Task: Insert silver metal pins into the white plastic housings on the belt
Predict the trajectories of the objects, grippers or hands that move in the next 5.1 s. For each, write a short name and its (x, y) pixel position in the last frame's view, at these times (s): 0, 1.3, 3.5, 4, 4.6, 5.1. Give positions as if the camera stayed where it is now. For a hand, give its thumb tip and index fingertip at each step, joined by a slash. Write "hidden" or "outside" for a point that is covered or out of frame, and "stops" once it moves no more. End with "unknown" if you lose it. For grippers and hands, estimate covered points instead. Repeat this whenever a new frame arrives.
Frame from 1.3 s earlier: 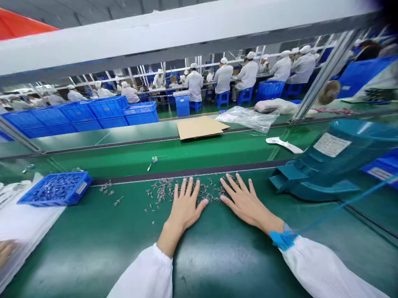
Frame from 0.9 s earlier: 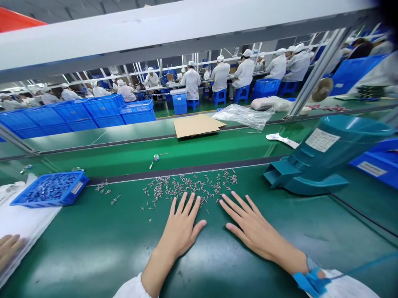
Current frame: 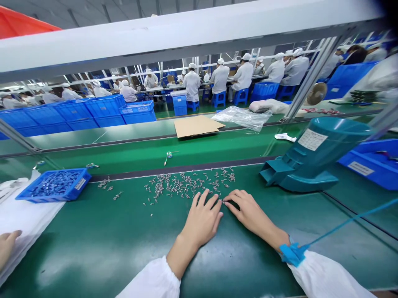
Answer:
white plastic housing: hidden (91, 235) hidden hidden (185, 262) (174, 263)
left hand: (222, 214)/(224, 202) (218, 195)/(220, 200) unknown
right hand: (226, 203)/(224, 203) (233, 198)/(225, 195) (344, 124)/(329, 131) (239, 206)/(232, 202) (216, 233)/(216, 239) (203, 257)/(207, 264)

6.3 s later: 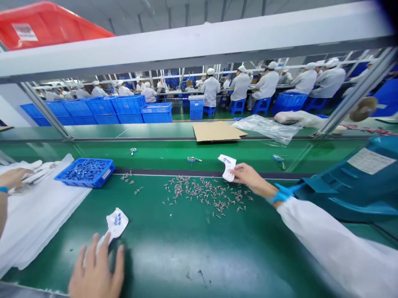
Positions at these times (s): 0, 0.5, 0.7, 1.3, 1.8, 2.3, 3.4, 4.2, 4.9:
white plastic housing: (228, 166) (237, 172) stops
white plastic housing: (113, 229) (169, 247) (197, 256) (188, 264) (189, 262) (191, 261) (190, 255) (223, 159) (239, 161)
right hand: (227, 170)/(231, 171) (218, 216)/(215, 213) (214, 216)/(215, 218) (203, 252)/(206, 258) (205, 258)/(208, 268) (210, 260)/(216, 269) (203, 258)/(215, 255) (226, 174)/(222, 172) (231, 216)/(227, 218)

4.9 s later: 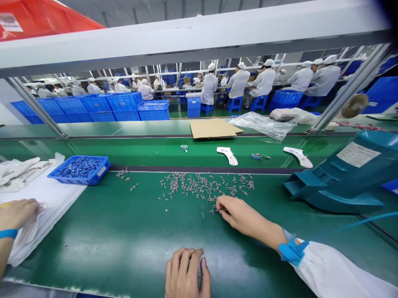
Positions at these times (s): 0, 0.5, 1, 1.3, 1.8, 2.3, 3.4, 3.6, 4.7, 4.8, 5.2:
white plastic housing: hidden hidden hidden hidden (121, 223) (121, 223) hidden hidden (198, 259) (200, 257) (200, 250)
left hand: (197, 260)/(204, 253) (198, 260)/(204, 254) (208, 229)/(211, 225) (213, 206)/(213, 205) (216, 206)/(218, 204) (210, 204)/(212, 208) outside outside (206, 291)/(201, 275) (212, 287)/(205, 275) (214, 285)/(204, 263)
right hand: (225, 210)/(221, 212) (227, 206)/(223, 208) (226, 209)/(220, 211) (227, 207)/(219, 206) (220, 206)/(217, 205) (219, 209)/(214, 210) (260, 208)/(259, 208) (263, 208)/(262, 209) (216, 258)/(210, 246) (208, 258)/(203, 248) (206, 249)/(199, 244)

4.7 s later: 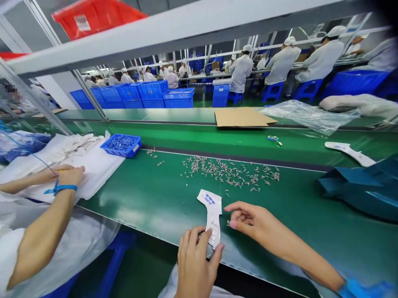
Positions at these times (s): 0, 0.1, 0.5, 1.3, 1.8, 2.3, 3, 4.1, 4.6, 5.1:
white plastic housing: (213, 216) (215, 213) (213, 210) (212, 210) (212, 210) (210, 210) (222, 208) (231, 139) (256, 143) (256, 143)
left hand: (216, 245)/(213, 234) (222, 244)/(217, 235) (223, 244)/(216, 226) (224, 243)/(216, 226) (223, 242)/(217, 227) (213, 231)/(217, 228) (210, 226)/(216, 232) unknown
right hand: (228, 221)/(224, 214) (221, 220)/(217, 214) (219, 216)/(213, 212) (219, 217)/(212, 212) (222, 217)/(215, 215) (219, 217)/(215, 216) (230, 209)/(226, 209) (235, 141)/(236, 143) (208, 202)/(203, 203) (219, 207)/(216, 212)

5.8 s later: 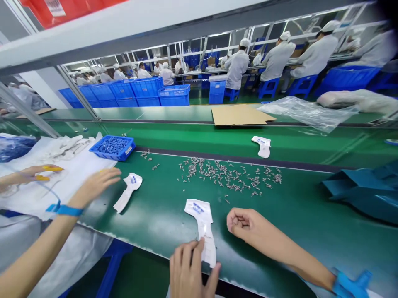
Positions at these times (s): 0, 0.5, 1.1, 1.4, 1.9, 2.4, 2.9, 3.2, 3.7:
white plastic housing: (204, 227) (214, 224) (211, 223) (210, 220) (233, 155) (311, 150) stops
white plastic housing: (129, 190) (129, 190) (129, 190) (129, 190) (144, 192) (197, 220) (214, 218) (215, 217) (207, 222)
left hand: (211, 260)/(203, 242) (227, 255)/(215, 223) (231, 254)/(215, 224) (226, 252)/(213, 221) (155, 207)/(146, 195) (199, 243)/(198, 226) (213, 238)/(215, 222) (215, 231)/(222, 228) (214, 242)/(208, 221)
right hand: (229, 229)/(231, 233) (222, 235)/(222, 242) (221, 234)/(222, 232) (219, 229)/(225, 224) (234, 159)/(238, 158) (234, 166)/(232, 165) (231, 205)/(227, 208) (220, 227)/(221, 227) (217, 228)/(220, 237)

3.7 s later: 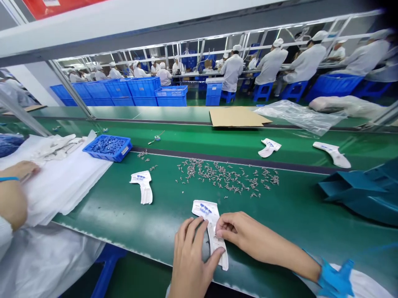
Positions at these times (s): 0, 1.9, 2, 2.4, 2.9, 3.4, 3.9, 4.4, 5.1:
white plastic housing: (213, 227) (251, 149) stops
white plastic housing: (144, 185) hidden (212, 219) (212, 221) (210, 223) (210, 223) (210, 222) (210, 221) (203, 195)
right hand: (218, 231)/(222, 240) (229, 199)/(227, 201) (229, 198)/(230, 203) (222, 233)/(225, 236) (221, 228)/(223, 233) (219, 225)/(222, 229) (219, 226)/(224, 232) (218, 226)/(218, 223) (208, 199)/(214, 193)

